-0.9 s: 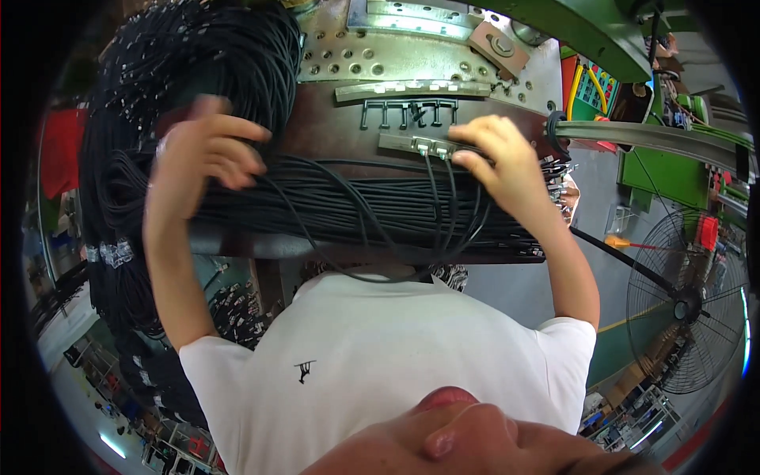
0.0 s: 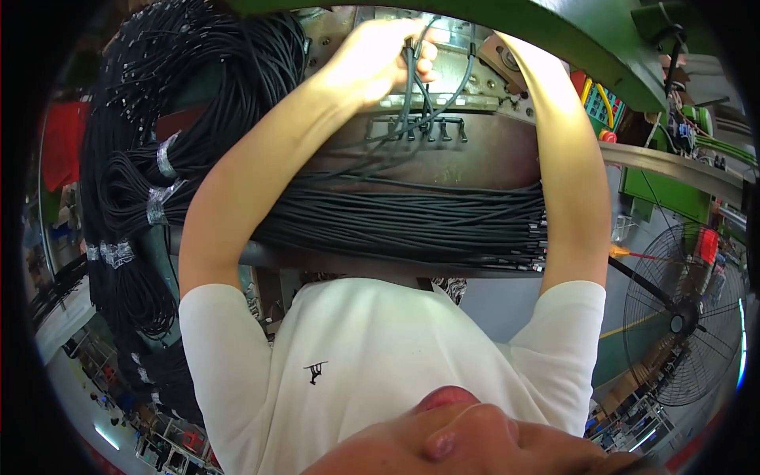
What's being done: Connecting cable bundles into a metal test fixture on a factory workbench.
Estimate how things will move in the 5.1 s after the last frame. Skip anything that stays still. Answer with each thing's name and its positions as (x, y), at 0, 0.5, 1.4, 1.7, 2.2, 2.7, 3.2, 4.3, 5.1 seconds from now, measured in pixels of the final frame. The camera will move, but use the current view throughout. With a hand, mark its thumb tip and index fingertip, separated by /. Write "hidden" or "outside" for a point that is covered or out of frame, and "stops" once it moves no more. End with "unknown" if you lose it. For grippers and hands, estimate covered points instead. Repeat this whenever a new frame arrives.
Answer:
metal fixture bar: (442, 31) (431, 35) stops
metal fixture bar: (430, 102) (430, 102) (430, 102) (430, 102) (430, 102) (430, 102) (430, 102) (430, 102) (439, 155)
bunch of four black cables: (412, 104) (434, 105) (434, 99) (431, 111) stops
left hand: (421, 19)/(436, 34) (396, 27)/(392, 31) (388, 21)/(381, 11) (307, 298)/(318, 285) (299, 248)/(296, 231) (302, 240)/(294, 225) (364, 270)/(378, 227) (538, 256)/(519, 266) (431, 234)/(448, 231)
right hand: (458, 31)/(458, 23) (470, 41)/(463, 27) (458, 30)/(475, 26) (589, 228)/(603, 220) (494, 259)/(504, 245) (498, 249)/(508, 235) (512, 151)/(515, 142) (490, 260)/(491, 248) (466, 168)/(467, 152)

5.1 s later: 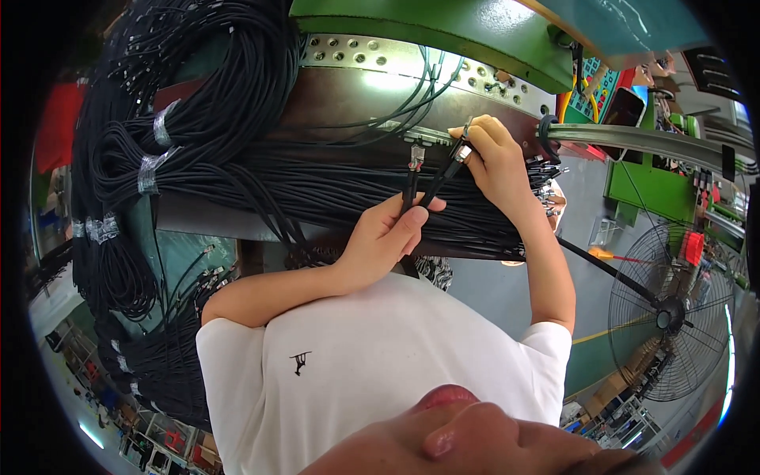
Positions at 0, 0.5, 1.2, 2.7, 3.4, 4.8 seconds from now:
metal fixture bar: (432, 137) (448, 153) (415, 144) (446, 156) (464, 155) (437, 156)
bunch of four black cables: (425, 95) (425, 95) (425, 95) (425, 95) (425, 95) (436, 76)
bunch of four black cables: (416, 204) (402, 191) (383, 199) (441, 215) (473, 210) (442, 214)
left hand: (422, 210)/(438, 209) (406, 188)/(422, 194) (384, 198)/(407, 213) (416, 183)/(438, 199) (466, 219)/(465, 198) (453, 31)/(476, 57)
right hand: (457, 152)/(458, 136) (413, 178)/(404, 160) (432, 154)/(428, 145) (467, 163)/(470, 154) (480, 170)/(486, 162) (488, 6)/(490, 1)

